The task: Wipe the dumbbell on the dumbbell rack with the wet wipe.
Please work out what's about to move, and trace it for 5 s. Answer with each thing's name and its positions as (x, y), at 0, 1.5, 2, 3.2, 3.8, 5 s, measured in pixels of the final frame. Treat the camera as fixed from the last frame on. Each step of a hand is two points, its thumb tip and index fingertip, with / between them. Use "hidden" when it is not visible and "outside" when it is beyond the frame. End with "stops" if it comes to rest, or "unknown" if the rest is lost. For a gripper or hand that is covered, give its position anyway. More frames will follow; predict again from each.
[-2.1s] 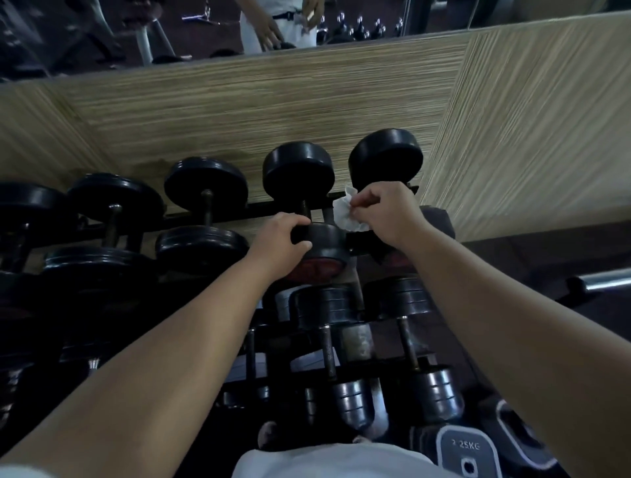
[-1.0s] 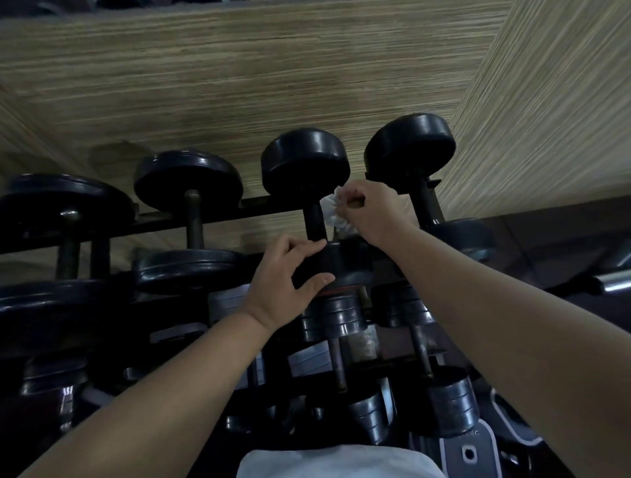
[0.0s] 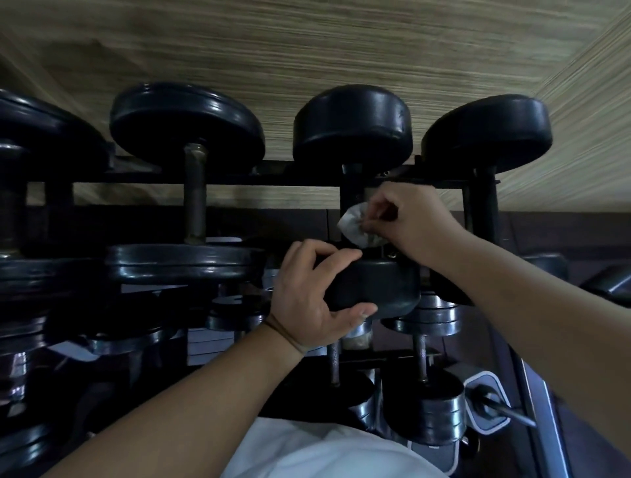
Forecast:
crumpled white wet wipe: (357, 225) (358, 225) (363, 220) (369, 200) (342, 196) (341, 186)
right hand: (362, 225)/(369, 219) (357, 222)/(349, 204) (365, 227)/(371, 218) (365, 197)/(370, 191) (353, 206)/(343, 200) (348, 196)/(341, 190)

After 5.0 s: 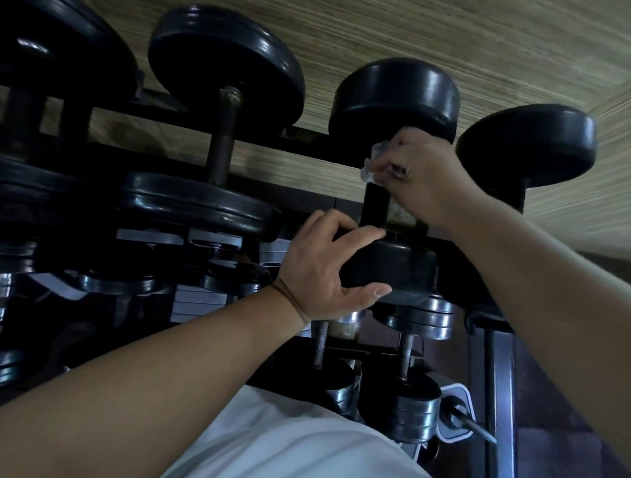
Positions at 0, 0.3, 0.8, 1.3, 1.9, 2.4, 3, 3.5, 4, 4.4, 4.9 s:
crumpled white wet wipe: (374, 165) (372, 192) (384, 212) (540, 236) (559, 232) (541, 192) (530, 198) (528, 214) (525, 223) (525, 208) (511, 202)
left hand: (387, 273)/(370, 227) (387, 273)/(371, 227) (390, 273)/(374, 228) (503, 216)/(519, 184) (554, 155)/(590, 118) (554, 149)/(589, 112) (553, 148)/(583, 112) (553, 148)/(585, 111) stops
right hand: (379, 176)/(373, 169) (378, 198)/(371, 192) (387, 221)/(389, 216) (541, 237)/(552, 234) (569, 235)/(570, 226) (555, 194)/(543, 191) (536, 209)/(534, 200) (534, 223)/(534, 215) (541, 240)/(530, 217) (525, 222)/(520, 211) (513, 202)/(507, 193)

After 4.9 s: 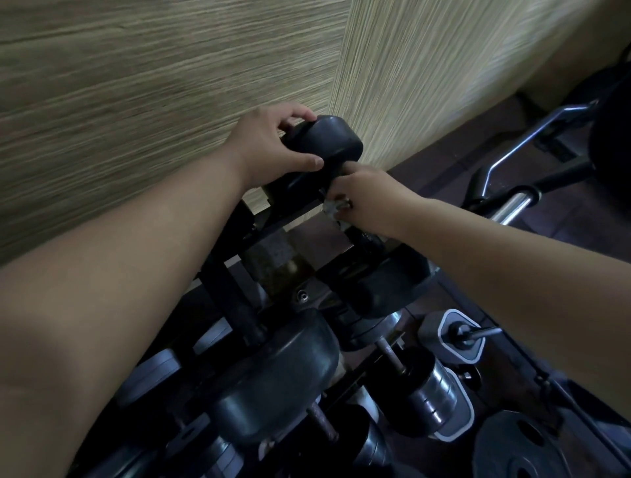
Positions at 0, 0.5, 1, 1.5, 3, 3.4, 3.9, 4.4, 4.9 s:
crumpled white wet wipe: (335, 210) (345, 219) (352, 219) (361, 216) (345, 226) (333, 215) (352, 236) (390, 257) (493, 321)
left hand: (319, 164)/(316, 120) (319, 162)/(315, 119) (322, 163)/(316, 117) (321, 162)/(316, 117) (319, 158)/(311, 114) (319, 159)/(311, 116) (317, 162)/(309, 118) (351, 249)/(337, 204) (432, 414)/(415, 341)
right hand: (336, 211)/(328, 204) (349, 222)/(342, 218) (358, 219)/(350, 210) (371, 220)/(362, 211) (350, 230)/(339, 224) (338, 219)/(331, 208) (351, 239)/(353, 234) (385, 251)/(389, 246) (493, 318)/(490, 306)

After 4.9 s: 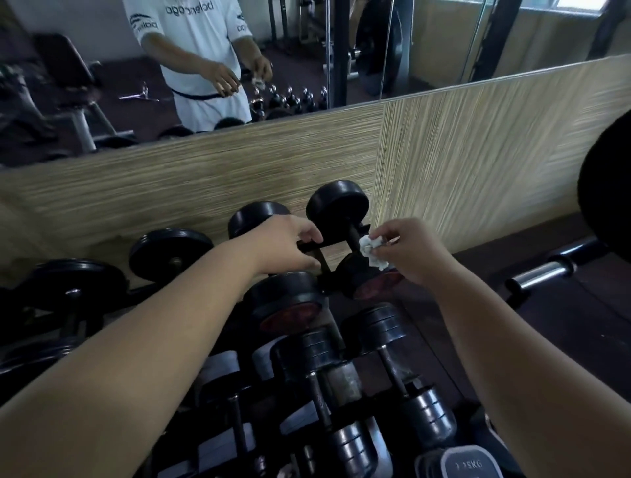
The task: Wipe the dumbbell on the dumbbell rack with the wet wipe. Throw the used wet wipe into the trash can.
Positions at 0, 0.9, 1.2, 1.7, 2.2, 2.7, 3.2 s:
crumpled white wet wipe: (373, 250) (531, 411) outside outside hidden hidden hidden
left hand: (321, 266)/(323, 241) (412, 348)/(432, 320) (485, 461)/(519, 436) outside unknown
right hand: (372, 248)/(370, 242) (542, 417)/(530, 404) outside unknown

